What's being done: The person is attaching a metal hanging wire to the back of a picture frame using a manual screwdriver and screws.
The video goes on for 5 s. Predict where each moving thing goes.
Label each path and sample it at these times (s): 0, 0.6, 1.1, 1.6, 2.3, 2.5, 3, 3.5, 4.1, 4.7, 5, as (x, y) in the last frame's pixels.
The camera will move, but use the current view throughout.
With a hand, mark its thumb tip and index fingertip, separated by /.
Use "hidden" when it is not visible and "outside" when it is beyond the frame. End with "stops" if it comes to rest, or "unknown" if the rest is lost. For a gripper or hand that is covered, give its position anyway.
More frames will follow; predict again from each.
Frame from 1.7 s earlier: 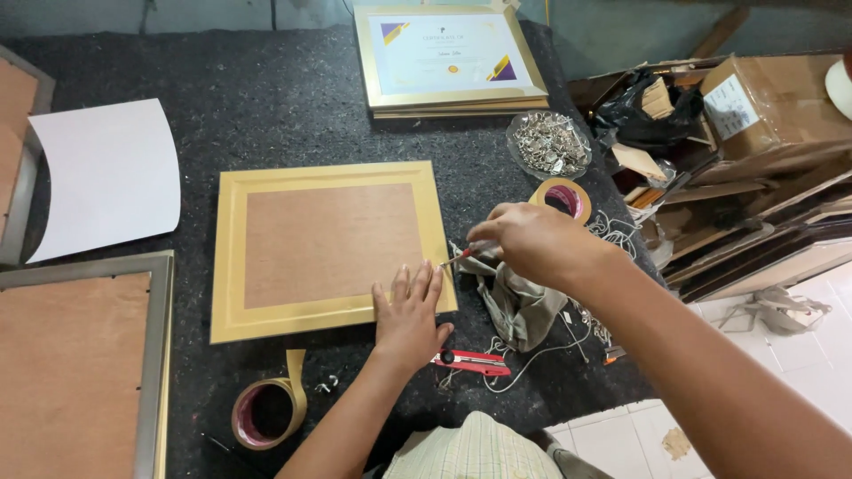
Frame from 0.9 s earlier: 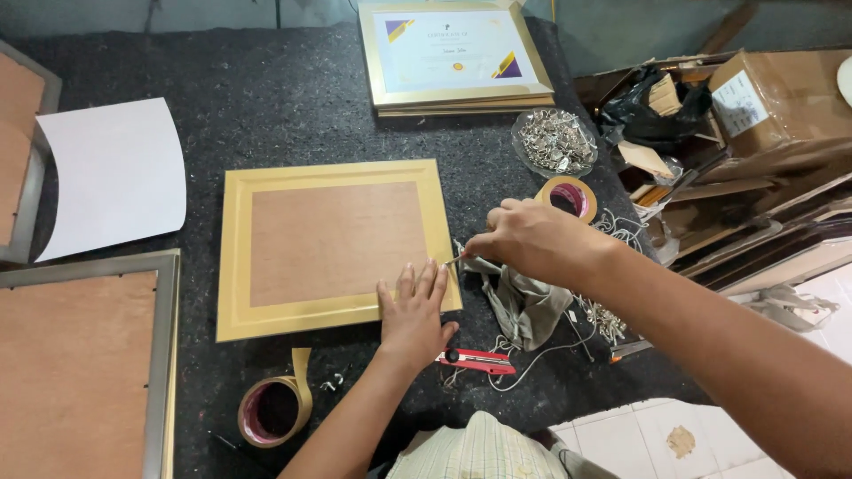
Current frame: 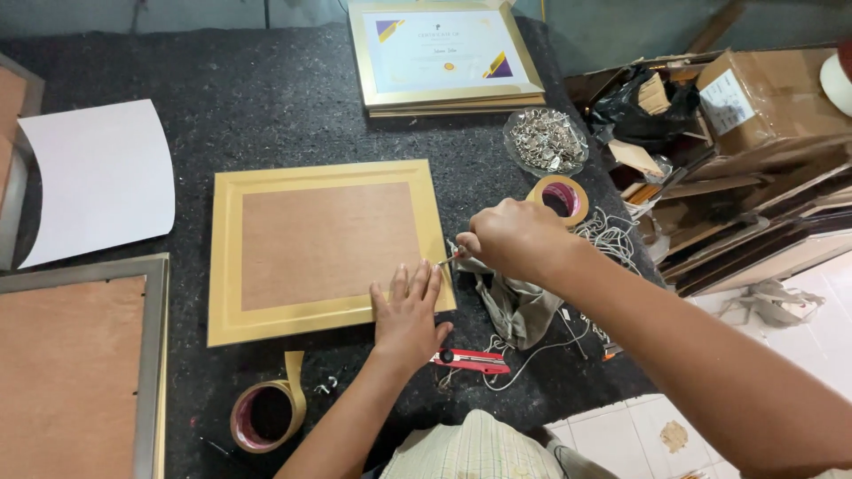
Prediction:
right hand: (462, 240)/(482, 247) (460, 229)/(481, 236) (469, 214)/(494, 221) (462, 223)/(476, 231) (456, 248)/(454, 249) (476, 245)/(459, 237) (465, 233)/(486, 244) (465, 224)/(481, 239) (464, 223)/(474, 231) (464, 231)/(471, 239) (494, 248)/(473, 245)

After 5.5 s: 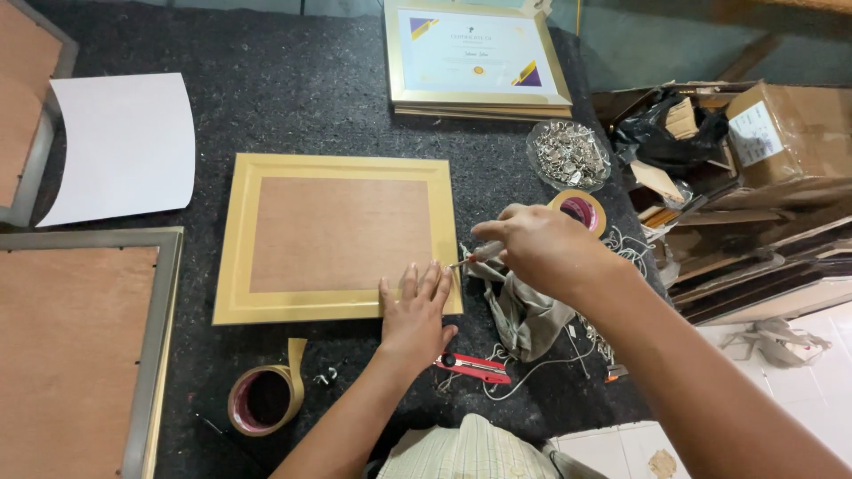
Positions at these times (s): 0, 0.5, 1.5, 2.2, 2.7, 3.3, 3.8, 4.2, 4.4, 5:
right hand: (503, 254)/(483, 239) (489, 248)/(496, 253) (501, 267)/(487, 276) (489, 262)/(487, 249) (488, 267)/(485, 259) (481, 252)/(484, 249) (503, 244)/(493, 247) (490, 235)/(507, 237) (505, 245)/(493, 247) (503, 255)/(480, 255)

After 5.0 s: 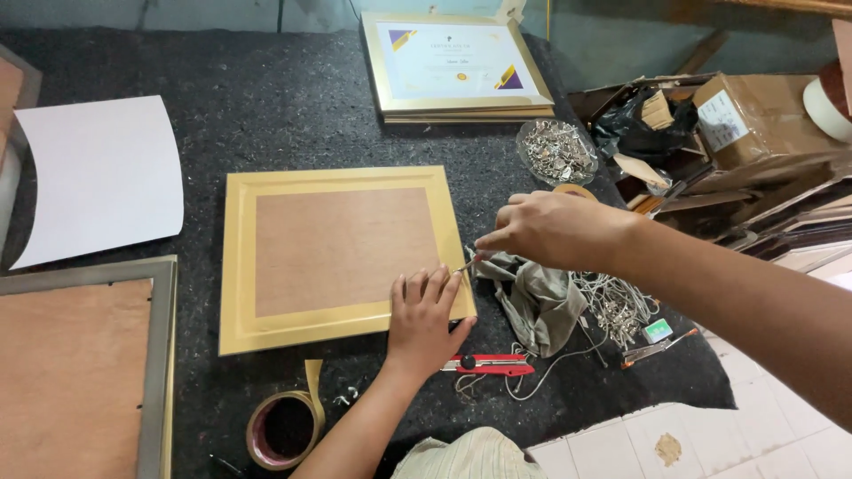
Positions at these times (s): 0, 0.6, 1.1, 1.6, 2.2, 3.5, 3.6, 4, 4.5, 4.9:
screwdriver with clear and red handle: (479, 255) (487, 252) (497, 250) (490, 250) (486, 251) (490, 248) (498, 246) (490, 258) stops
right hand: (514, 247)/(490, 251) (512, 241)/(498, 246) (508, 232)/(540, 241) (504, 217)/(513, 229) (490, 233)/(494, 234) (498, 225)/(506, 230) (513, 212)/(540, 241) (510, 261)/(493, 256) (514, 238)/(502, 244) (513, 249)/(501, 249)

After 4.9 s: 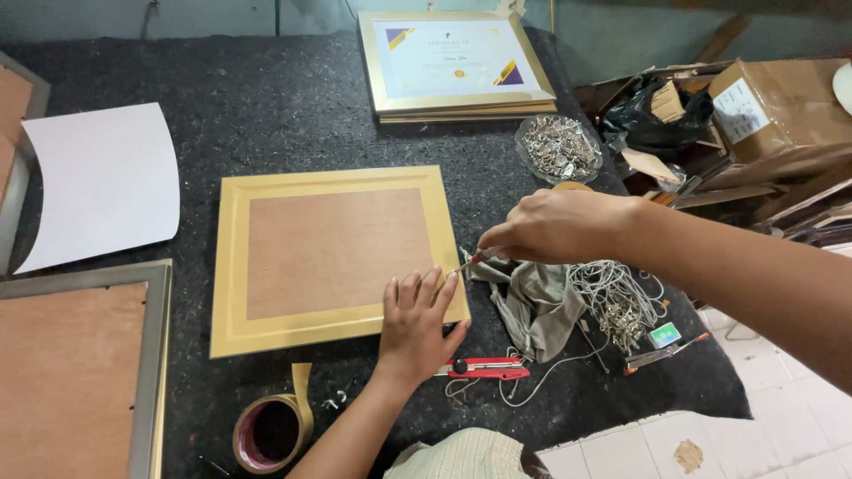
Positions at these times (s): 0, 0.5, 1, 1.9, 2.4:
screwdriver with clear and red handle: (479, 257) (494, 260) (479, 264) (496, 261) (499, 272)
right hand: (499, 252)/(489, 251) (507, 250)/(529, 258) (519, 259)/(489, 261) (508, 255)/(503, 249) (532, 273)/(496, 269)

